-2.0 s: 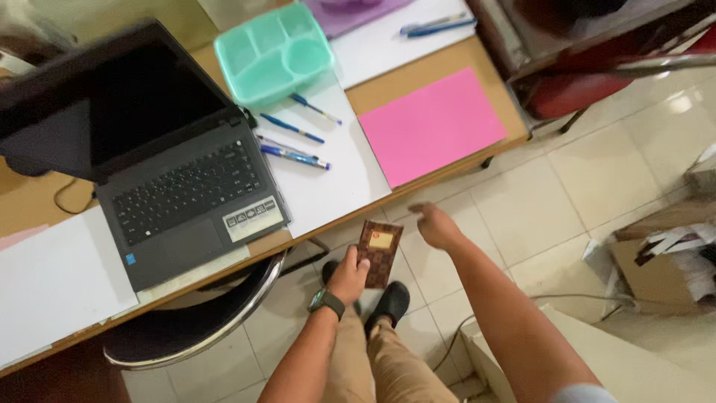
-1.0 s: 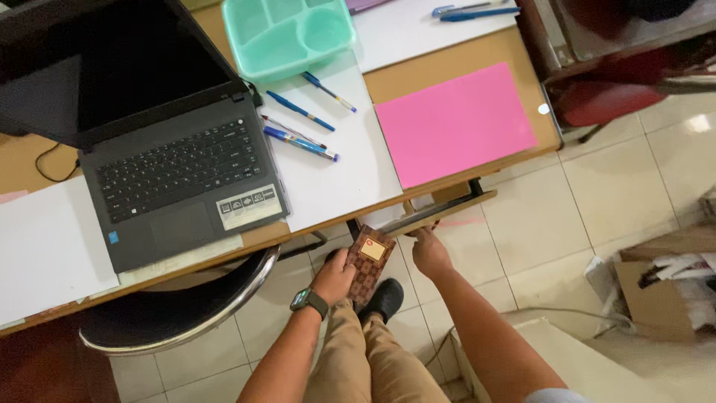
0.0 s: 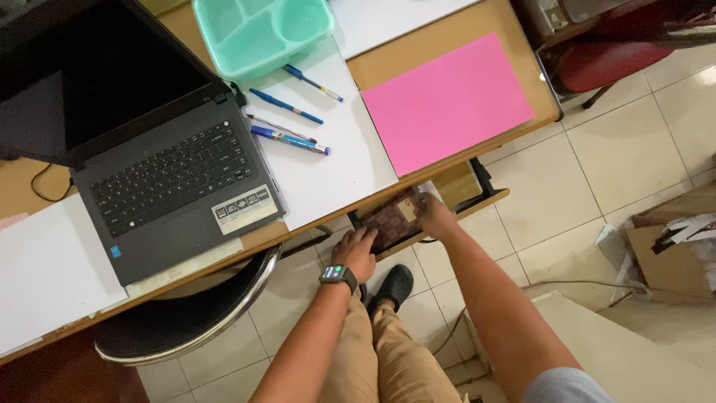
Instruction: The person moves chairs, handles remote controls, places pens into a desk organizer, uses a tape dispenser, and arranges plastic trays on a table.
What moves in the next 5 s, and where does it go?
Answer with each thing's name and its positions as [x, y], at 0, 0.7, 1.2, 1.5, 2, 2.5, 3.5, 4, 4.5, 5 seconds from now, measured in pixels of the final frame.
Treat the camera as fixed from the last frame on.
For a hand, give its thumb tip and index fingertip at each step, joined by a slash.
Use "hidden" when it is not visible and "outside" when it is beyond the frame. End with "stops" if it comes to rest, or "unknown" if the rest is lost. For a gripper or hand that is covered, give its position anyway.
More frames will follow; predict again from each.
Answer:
wooden desk drawer: [436, 207] [432, 209] [414, 196] hidden hidden hidden hidden hidden hidden hidden
blue marker and thin pen bunch: [289, 138] [289, 138] [289, 138] [289, 138] [289, 138] [279, 119] [275, 124] [270, 116] [214, 140] [191, 149]
pair of blue pens: [299, 96] [299, 96] [299, 96] [299, 96] [299, 96] [299, 96] [299, 96] [299, 96] [263, 81] [275, 85]
left hand: [370, 254]/[373, 227] [373, 281]/[381, 261] [369, 266]/[372, 238] [371, 261]/[376, 237] [292, 199]/[300, 186] [235, 189]/[245, 177] [254, 120]/[265, 113] [260, 122]/[279, 124] [225, 144]/[237, 153] [203, 157]/[210, 156]
right hand: [417, 210]/[421, 201] [425, 242]/[441, 231] [419, 206]/[432, 182] [406, 191]/[406, 176] [339, 199]/[337, 196] [302, 142]/[294, 119] [271, 134]/[282, 138] [261, 96]/[256, 103] [264, 102]/[269, 75] [288, 106]/[280, 92]

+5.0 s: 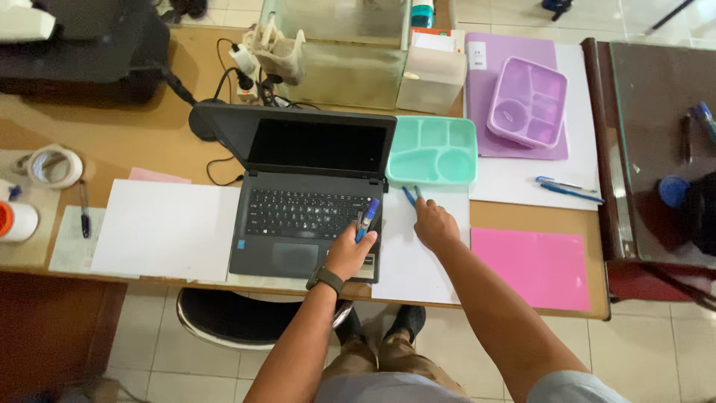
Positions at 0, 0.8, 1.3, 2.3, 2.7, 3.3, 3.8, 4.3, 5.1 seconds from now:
blue marker and thin pen bunch: [366, 222] [414, 226] [493, 259] outside outside outside outside outside hidden
pair of blue pens: [413, 198] [444, 242] [532, 295] outside outside outside outside outside outside
left hand: [374, 232]/[367, 229] [417, 247]/[413, 248] [512, 292]/[500, 286] outside outside outside outside outside outside
right hand: [425, 221]/[423, 209] [439, 255]/[436, 254] [530, 309]/[532, 301] outside outside outside outside outside outside

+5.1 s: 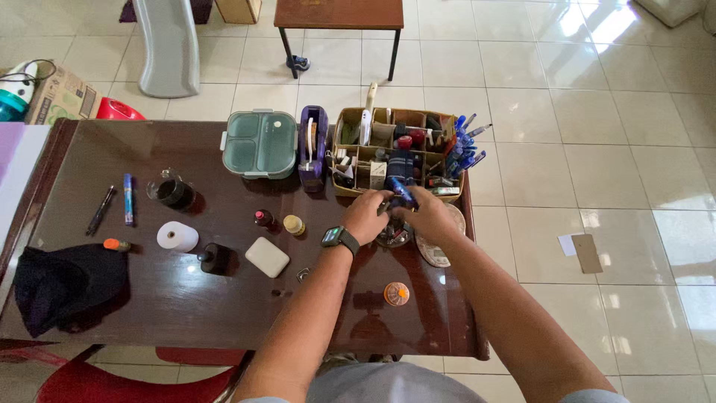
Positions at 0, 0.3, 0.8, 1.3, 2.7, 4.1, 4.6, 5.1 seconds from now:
pair of blue pens: [402, 194] [417, 175] [410, 195] [411, 199] [395, 205] hidden hidden hidden
left hand: [386, 210]/[389, 193] [390, 209]/[394, 190] [388, 207]/[393, 190] [390, 210]/[393, 195] [387, 210]/[384, 194] outside outside outside
right hand: [395, 212]/[403, 193] [414, 186]/[416, 194] [402, 206]/[404, 197] [403, 213]/[406, 203] [404, 211]/[395, 187] outside outside outside

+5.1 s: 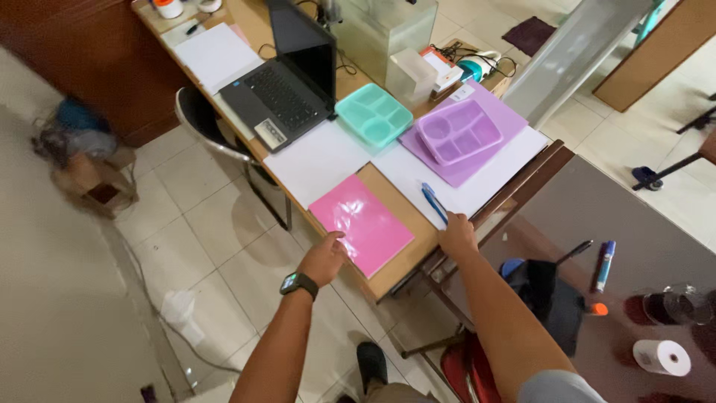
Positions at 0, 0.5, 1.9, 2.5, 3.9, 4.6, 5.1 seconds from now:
solid blue pen: [434, 206] [438, 212] outside outside outside outside outside
clear pen with blue cap: [434, 198] [440, 203] outside outside outside outside outside
left hand: [344, 252]/[343, 236] [378, 222]/[379, 214] outside outside outside outside outside
right hand: [441, 231]/[449, 211] [443, 231]/[448, 228] outside outside outside outside outside

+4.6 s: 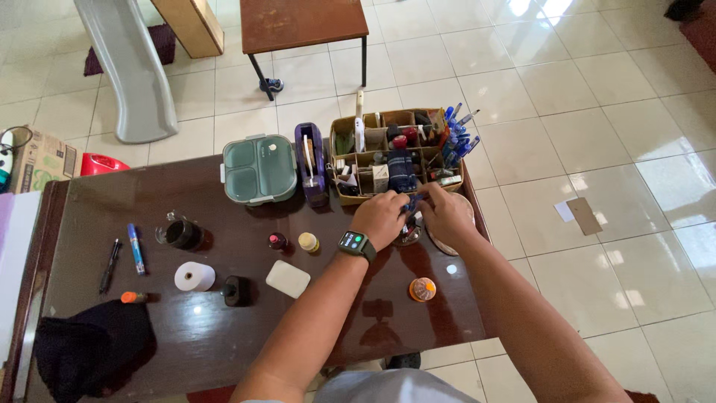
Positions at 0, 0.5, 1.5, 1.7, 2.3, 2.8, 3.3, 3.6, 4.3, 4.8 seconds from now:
orange glue bottle: [422, 289] [422, 289] [422, 289] [422, 289] [422, 289] [436, 289] [418, 280] [402, 234] [371, 123] [373, 121]
left hand: [406, 213]/[406, 202] [405, 209]/[404, 199] [398, 214]/[401, 209] [391, 215]/[396, 207] [392, 254]/[398, 248] [430, 312]/[424, 279] [425, 298]/[406, 274] [405, 252]/[390, 230] [354, 148]/[348, 124] [345, 144]/[339, 122]
right hand: [420, 204]/[424, 192] [424, 207]/[419, 193] [414, 216]/[416, 201] [409, 217]/[411, 206] [450, 289]/[438, 257] [437, 306]/[435, 281] [433, 280]/[424, 267] [418, 239]/[412, 220] [378, 118]/[377, 106] [378, 114]/[375, 106]

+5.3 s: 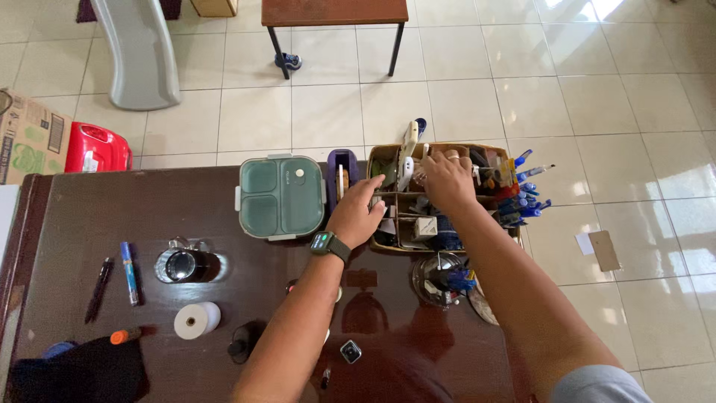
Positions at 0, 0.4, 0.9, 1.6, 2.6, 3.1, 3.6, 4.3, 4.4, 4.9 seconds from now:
small dark and silver stick: [326, 377] [326, 377] hidden hidden [319, 374] [324, 367] [328, 361] [328, 361] [328, 361] hidden
left hand: [382, 203]/[381, 176] [349, 226]/[351, 208] [304, 319]/[302, 300] outside/[321, 394] outside/[292, 379] outside/[299, 399] outside outside outside outside
right hand: [431, 181]/[428, 168] [443, 198]/[441, 179] [409, 305]/[400, 297] outside/[339, 398] [326, 389]/[321, 376] [323, 373]/[326, 358] [330, 380]/[327, 341] outside outside outside

